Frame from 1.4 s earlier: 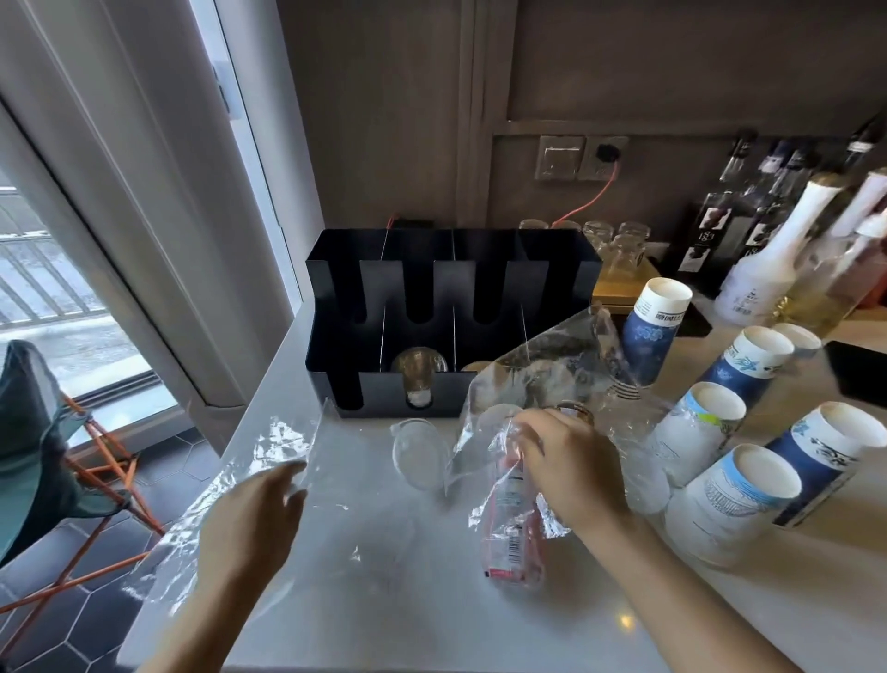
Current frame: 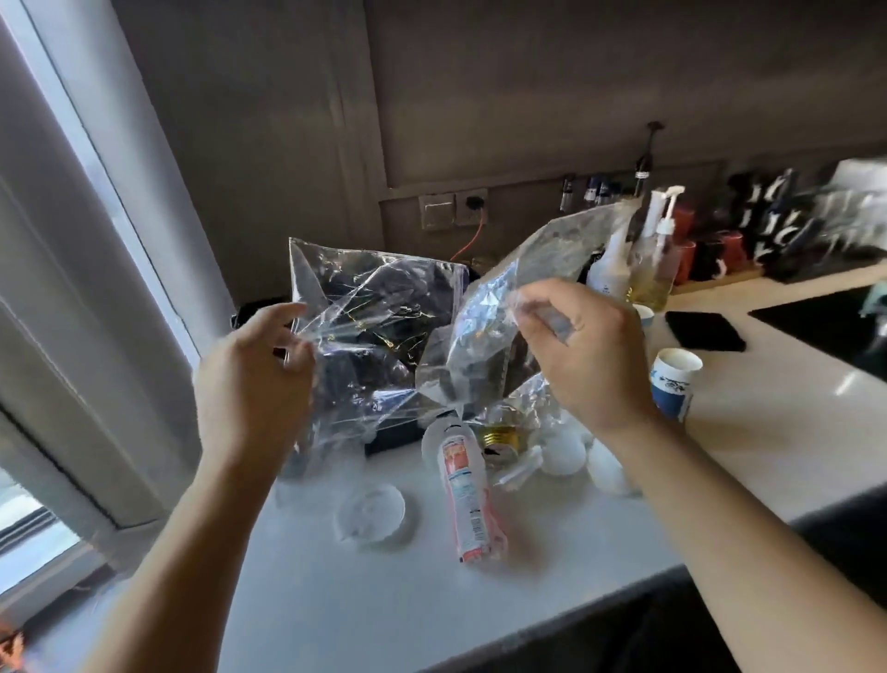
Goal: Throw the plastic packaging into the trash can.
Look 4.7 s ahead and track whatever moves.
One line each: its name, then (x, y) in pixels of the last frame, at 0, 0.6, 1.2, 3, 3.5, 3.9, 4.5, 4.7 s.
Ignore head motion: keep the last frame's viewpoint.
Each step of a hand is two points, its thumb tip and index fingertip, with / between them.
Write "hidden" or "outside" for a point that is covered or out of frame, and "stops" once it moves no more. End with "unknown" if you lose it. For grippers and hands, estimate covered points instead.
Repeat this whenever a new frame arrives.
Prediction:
clear flat plastic bag: (367, 347) (633, 341) outside hidden outside outside outside outside
crinkled clear plastic wrapper: (510, 308) outside outside outside outside hidden hidden hidden
left hand: (301, 340)/(305, 302) (497, 309)/(503, 252) (880, 581)/outside unknown
right hand: (523, 307)/(522, 299) outside outside outside outside outside outside outside

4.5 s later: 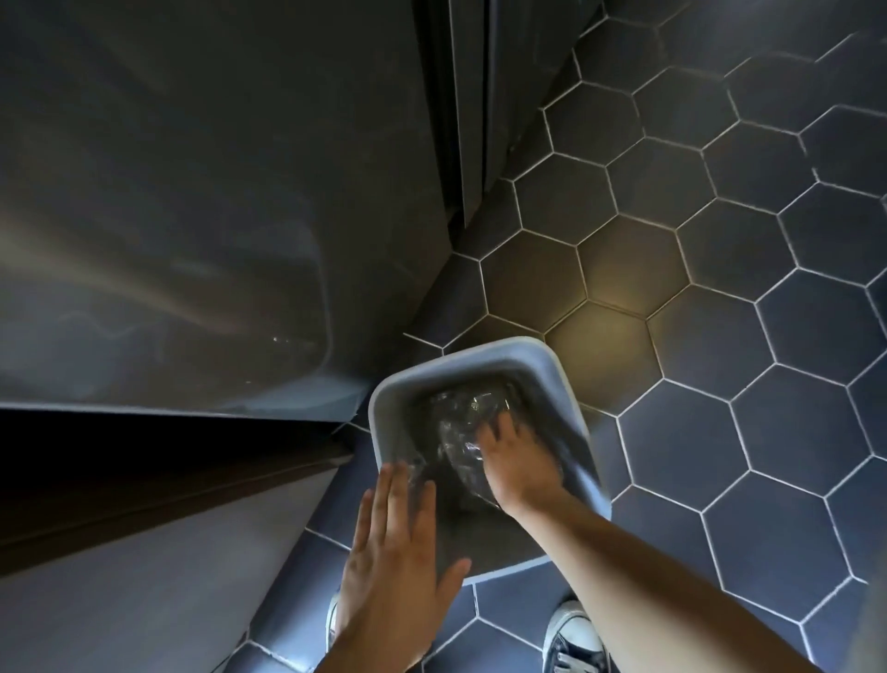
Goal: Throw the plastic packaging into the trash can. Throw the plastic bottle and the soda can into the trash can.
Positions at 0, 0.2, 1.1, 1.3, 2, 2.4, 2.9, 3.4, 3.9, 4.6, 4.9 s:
clear flat plastic bag: (468, 433) (464, 426) (485, 484) stops
left hand: (468, 595)/(421, 508) (470, 602)/(423, 512) (445, 548)/(428, 476) (434, 546)/(416, 456) unknown
right hand: (493, 454)/(486, 422) (492, 460)/(488, 415) (474, 469)/(489, 405) (487, 471)/(499, 413) (602, 672)/(653, 386) unknown

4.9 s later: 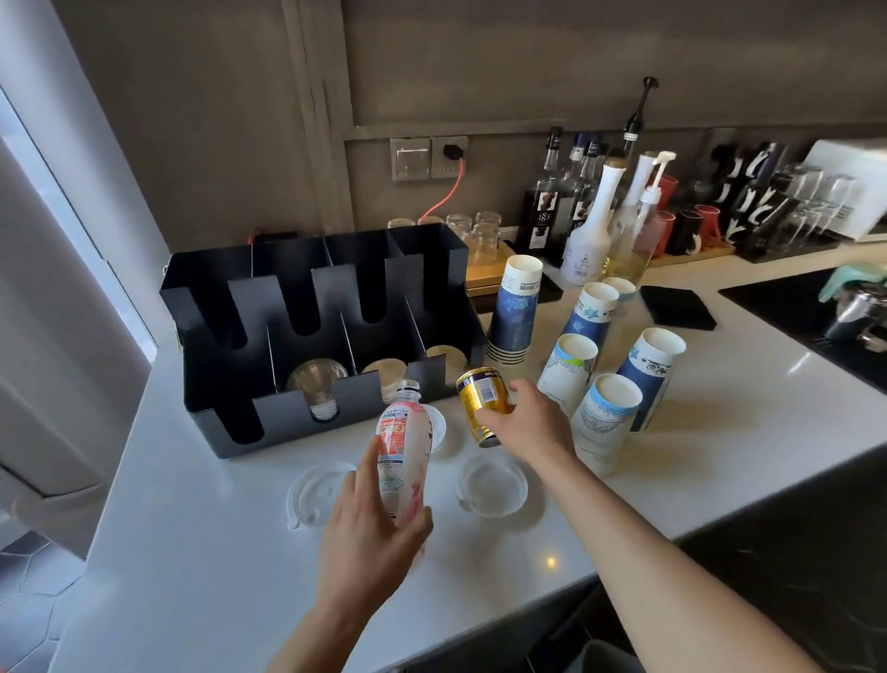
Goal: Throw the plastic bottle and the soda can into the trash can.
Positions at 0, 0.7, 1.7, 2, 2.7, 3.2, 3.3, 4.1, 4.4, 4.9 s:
plastic bottle with pink label: (402, 461) (562, 525) outside outside outside outside stops
gold soda can: (484, 404) (668, 533) outside outside outside stops
left hand: (424, 511)/(381, 436) (642, 602)/(591, 490) outside/(712, 661) outside outside outside outside outside outside/(758, 654) (727, 644)/(698, 565)
right hand: (480, 410)/(508, 389) (703, 573)/(722, 521) outside outside outside outside outside outside outside (788, 641)/(792, 581)

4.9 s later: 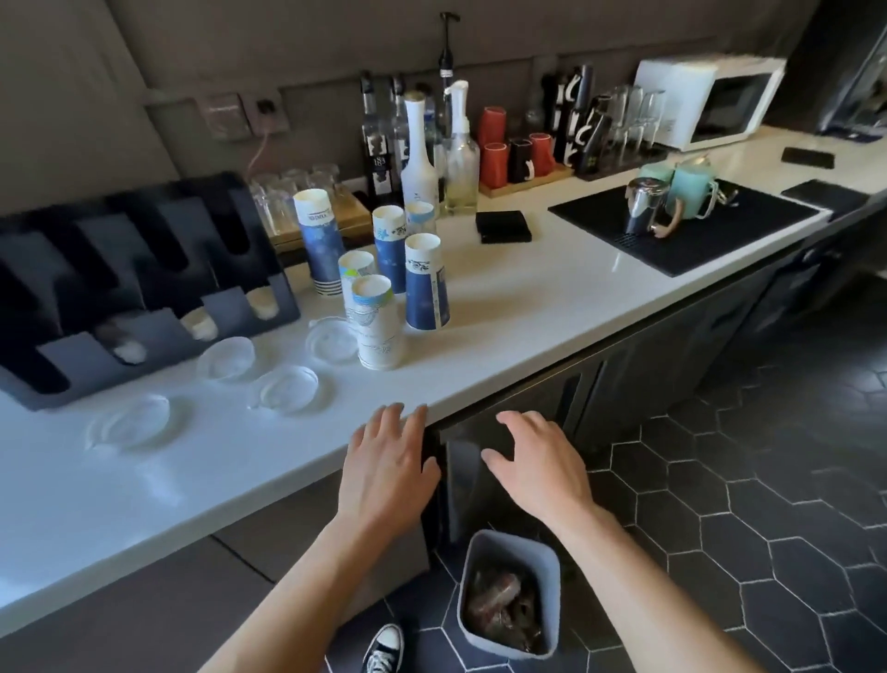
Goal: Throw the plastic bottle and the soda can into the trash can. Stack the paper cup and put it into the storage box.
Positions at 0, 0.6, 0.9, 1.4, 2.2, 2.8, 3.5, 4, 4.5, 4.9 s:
white paper cup with green and blue band: (356, 280) (356, 280) (356, 280) (352, 279) (308, 251) (227, 223) (260, 242) (276, 239) (309, 216) (320, 207)
white paper cup with light blue band: (376, 322) (376, 322) (376, 322) (377, 321) (382, 248) (305, 271) (286, 274) (287, 267) (314, 242) (325, 232)
left hand: (429, 454)/(418, 405) (277, 388)/(260, 348) (276, 347)/(270, 309) (363, 301)/(341, 264) (316, 257)/(314, 248) (237, 223)/(246, 221) (275, 243)/(283, 243) (290, 263)/(293, 256) (324, 244)/(312, 230) (336, 234)/(319, 220)
right hand: (482, 445)/(498, 406) (366, 373)/(382, 341) (362, 346)/(402, 310) (358, 346)/(393, 307) (362, 282)/(385, 251) (300, 295)/(324, 242) (290, 241)/(309, 241) (310, 235)/(321, 237) (419, 207)/(439, 183) (414, 239)/(418, 217)

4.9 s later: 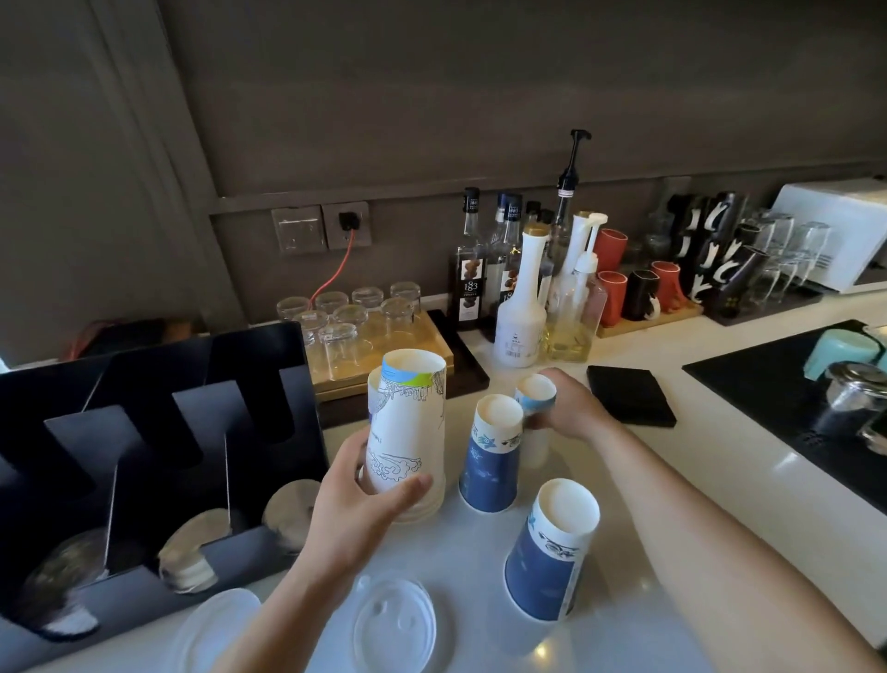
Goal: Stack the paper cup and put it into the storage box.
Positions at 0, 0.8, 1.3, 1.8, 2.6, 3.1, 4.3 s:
white paper cup with green and blue band: (407, 433) (391, 459) (332, 483) (162, 529) outside (27, 407) (20, 427)
white paper cup with light blue band: (407, 469) (383, 482) (317, 496) (164, 537) outside outside (12, 435)
white paper cup with light blue band: (535, 413) (467, 363) (377, 448) (233, 483) (49, 381) (114, 349) (135, 401)
left hand: (428, 488)/(399, 432) (416, 513)/(388, 435) (304, 479)/(298, 427) (95, 489)/(157, 442) outside outside outside
right hand: (522, 430)/(528, 393) (491, 339)/(494, 306) (409, 439)/(420, 385) (249, 479)/(296, 401) (71, 370)/(118, 318) (110, 330)/(169, 303) (109, 406)/(151, 373)

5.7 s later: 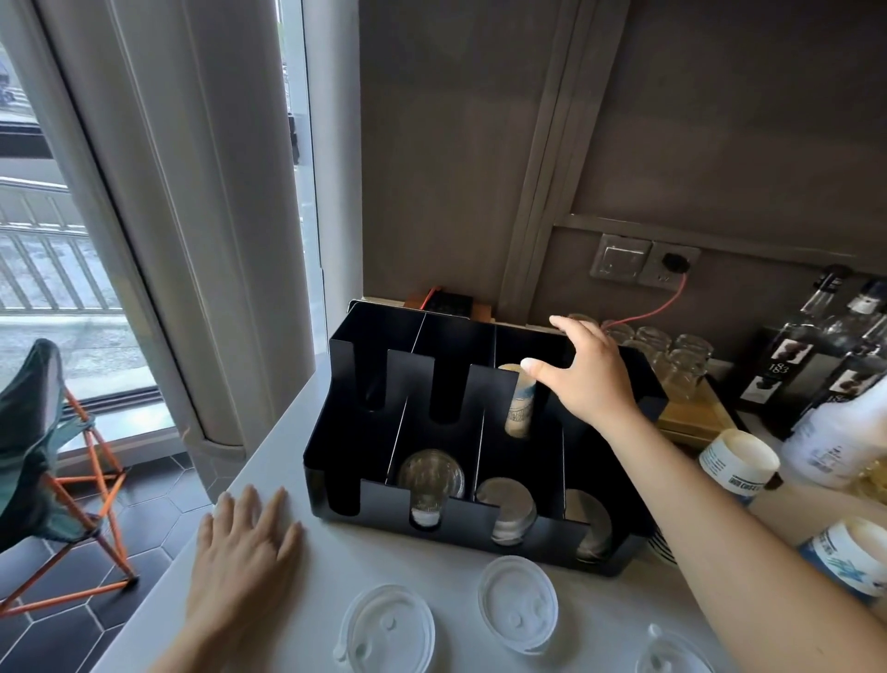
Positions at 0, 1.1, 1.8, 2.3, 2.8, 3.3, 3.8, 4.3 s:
dark blue paper cup with white band: (845, 566) (845, 566) (845, 566) (816, 572) (850, 595) outside outside outside
left hand: (295, 522)/(280, 489) (370, 540)/(369, 505) (816, 636)/(793, 553) (858, 599)/(778, 505) (878, 623)/(849, 567) outside/(886, 632) outside outside
right hand: (527, 361)/(552, 318) (633, 502)/(639, 474) outside outside outside outside outside outside

